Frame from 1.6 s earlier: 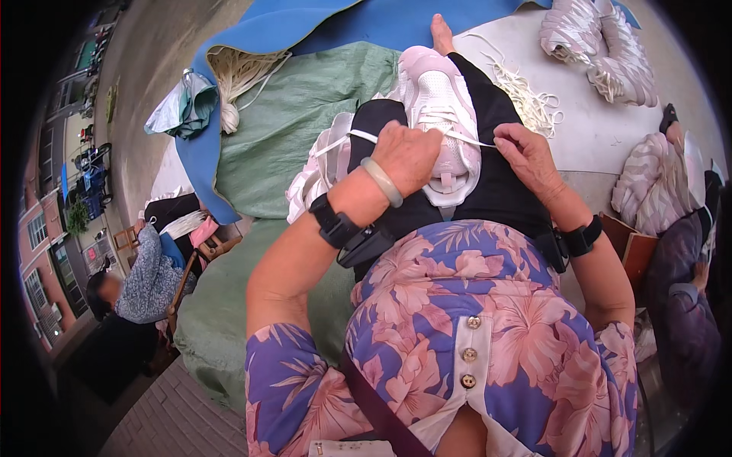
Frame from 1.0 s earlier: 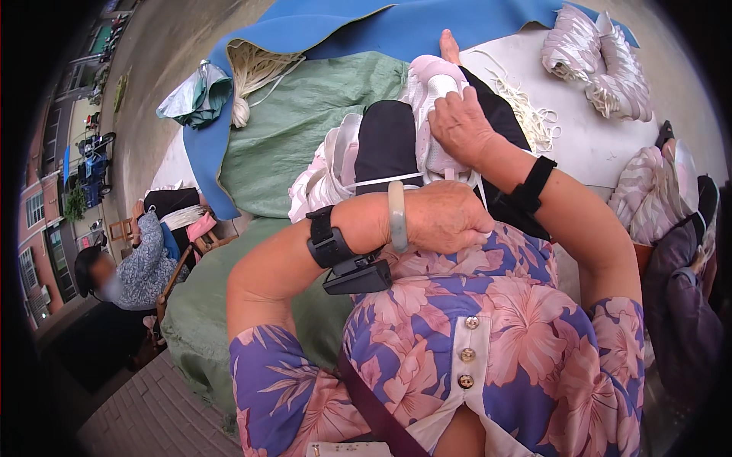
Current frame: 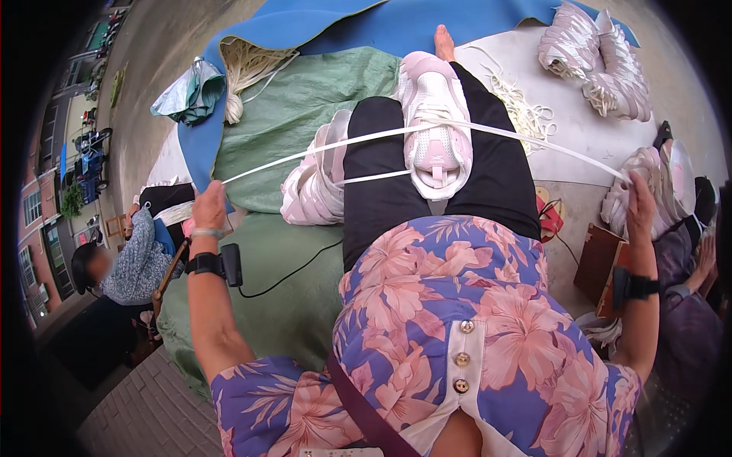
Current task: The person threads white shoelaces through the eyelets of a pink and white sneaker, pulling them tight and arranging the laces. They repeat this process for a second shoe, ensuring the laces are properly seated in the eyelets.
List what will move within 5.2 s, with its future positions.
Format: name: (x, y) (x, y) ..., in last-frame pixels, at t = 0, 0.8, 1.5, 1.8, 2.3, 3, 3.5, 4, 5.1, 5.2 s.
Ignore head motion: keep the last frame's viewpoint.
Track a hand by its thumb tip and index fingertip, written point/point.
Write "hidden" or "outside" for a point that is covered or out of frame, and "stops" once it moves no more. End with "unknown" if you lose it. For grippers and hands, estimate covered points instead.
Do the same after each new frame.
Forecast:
left hand: (222, 187)/(220, 189) (213, 194)/(208, 201) (206, 137)/(207, 151) (339, 158)/(334, 175) (394, 119)/(394, 128) (400, 128)/(402, 125) (405, 125)/(402, 117) (412, 128)/(404, 125) (419, 140)/(420, 127) (417, 138)/(418, 126)
right hand: (631, 184)/(628, 173) (612, 252)/(608, 265) (673, 125)/(675, 110) (572, 183)/(574, 180) (469, 122)/(470, 128) (463, 130)/(469, 130) (460, 133)/(475, 137) (462, 134)/(478, 141) (429, 137)/(427, 136) (427, 133)/(426, 133)

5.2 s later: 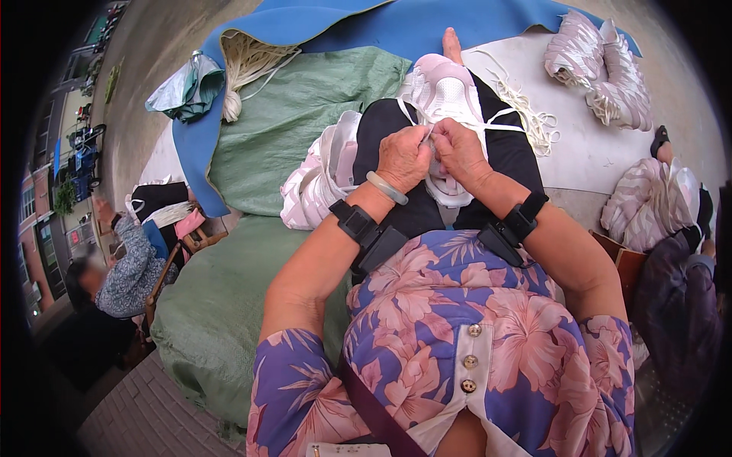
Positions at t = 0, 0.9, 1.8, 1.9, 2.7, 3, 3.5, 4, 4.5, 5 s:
pink and white sneaker: (447, 120) (444, 130) (441, 130) (440, 129) (422, 125) (418, 128) (425, 127) (431, 129) (439, 131) (446, 133)
white shoelace: (441, 121) (443, 128) (441, 128) (442, 127) (455, 122) (431, 126) (443, 124) (434, 127) (439, 134) (448, 135)
left hand: (425, 143)/(427, 130) (406, 128)/(408, 113) (417, 140)/(414, 127) (420, 133)/(418, 124) (431, 134)/(432, 133) (435, 151)/(435, 147) (439, 135)/(435, 134) (332, 176)/(332, 177) (340, 164)/(341, 151) (432, 169)/(441, 142)
right hand: (435, 137)/(433, 137) (532, 176)/(534, 162) (549, 188)/(550, 181) (521, 189)/(528, 170) (452, 157)/(454, 135) (449, 152)/(446, 132) (456, 149)/(446, 132) (457, 158)/(466, 128) (462, 144)/(470, 133) (468, 138)/(468, 137)

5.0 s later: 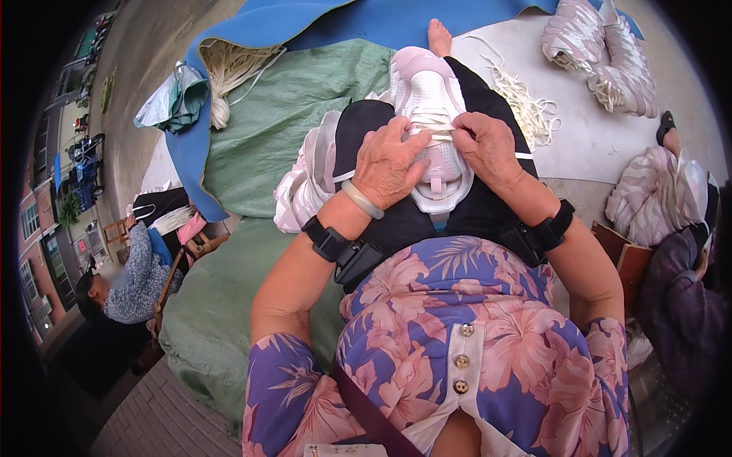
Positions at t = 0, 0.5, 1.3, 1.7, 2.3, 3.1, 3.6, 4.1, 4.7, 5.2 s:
white shoelace: (436, 129) (436, 131) (436, 131) (438, 131) (434, 130) (438, 138) (465, 149) (479, 168) (477, 158) (434, 138)
left hand: (421, 165)/(429, 137) (422, 155)/(423, 136) (375, 168)/(367, 171) (366, 177)/(358, 185) (334, 164)/(337, 159) (277, 219)/(286, 205) (437, 129)/(446, 118) (476, 150)/(471, 143) (490, 138)/(489, 131) (169, 117)/(173, 107)
right hand: (458, 131)/(458, 130) (453, 123)/(456, 140) (466, 135)/(471, 142) (496, 156)/(499, 152) (537, 176)/(537, 170) (470, 139)/(464, 125) (691, 271)/(678, 257) (678, 375)/(676, 372) (684, 325)/(682, 324) (645, 211)/(635, 190)

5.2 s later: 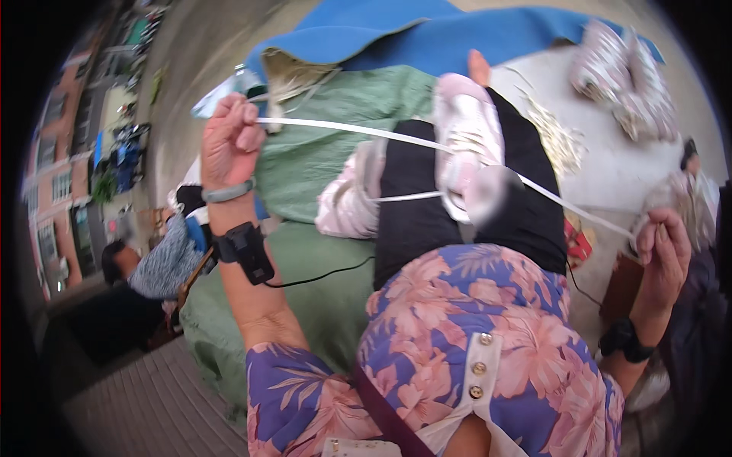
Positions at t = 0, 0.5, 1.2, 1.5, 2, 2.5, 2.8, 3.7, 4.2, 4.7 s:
white shoelace: (467, 145) (441, 158) (469, 149) stops
left hand: (236, 106)/(240, 98) (191, 150)/(190, 147) (264, 146)/(270, 139) (420, 156)/(420, 159) (455, 171)/(458, 165) (452, 171)/(453, 164) (450, 173)/(448, 167) (452, 179)/(454, 173) (456, 176)/(459, 170) (454, 173)/(455, 161)
right hand: (664, 228)/(654, 208) (628, 197)/(623, 177) (613, 186)/(609, 173) (540, 174)/(535, 166) (486, 183)/(497, 157) (486, 183)/(495, 155) (483, 185)/(491, 157) (487, 188)/(493, 160) (489, 185)/(495, 158) (485, 177)/(487, 153)

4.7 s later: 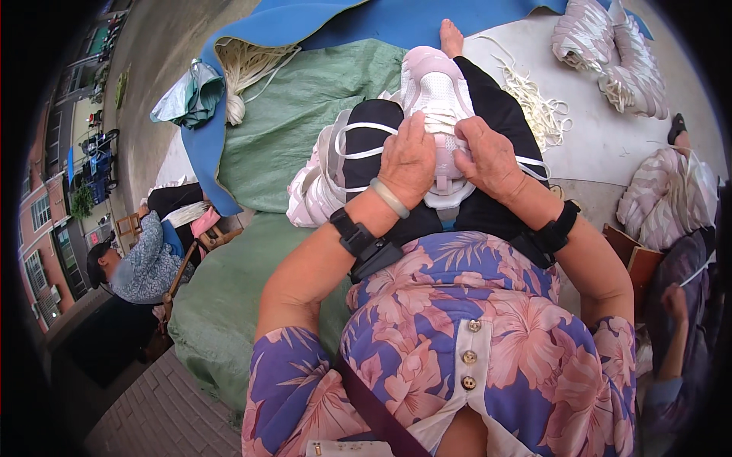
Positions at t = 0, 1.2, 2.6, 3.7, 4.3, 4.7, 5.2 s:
left hand: (426, 153)/(427, 140) (436, 143)/(434, 137) (414, 135)/(406, 127) (585, 165)/(577, 161) outside outside outside
right hand: (461, 155)/(461, 130) (460, 133)/(463, 130) (596, 145)/(599, 143) (568, 93)/(562, 87) (459, 140)/(456, 134) stops

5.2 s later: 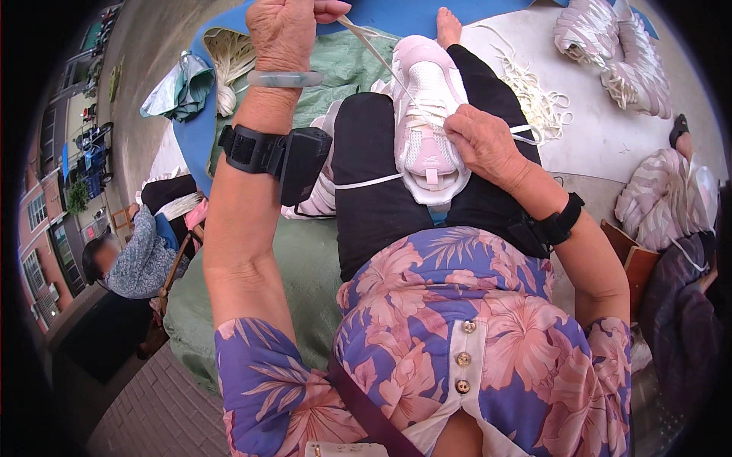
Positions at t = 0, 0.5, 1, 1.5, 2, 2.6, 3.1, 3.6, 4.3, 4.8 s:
white shoelace: (429, 112) (425, 112) (433, 122) (431, 117) (427, 122) (441, 122) (439, 123) (440, 122) stops
left hand: outside outside (420, 139)/(426, 124) (424, 141)/(419, 133) (390, 132)/(386, 133) (395, 136)/(400, 123) (295, 151)/(295, 145) (248, 192)/(246, 190) (406, 144)/(408, 142) (391, 118)/(393, 125)
right hand: (457, 134)/(453, 128) (444, 133)/(442, 127) (453, 136)/(452, 127) (445, 130)/(446, 130) (458, 127)/(447, 121) (506, 120)/(502, 118) (585, 159)/(585, 149) (617, 222)/(617, 214) (479, 153)/(481, 160) (482, 125)/(482, 126)

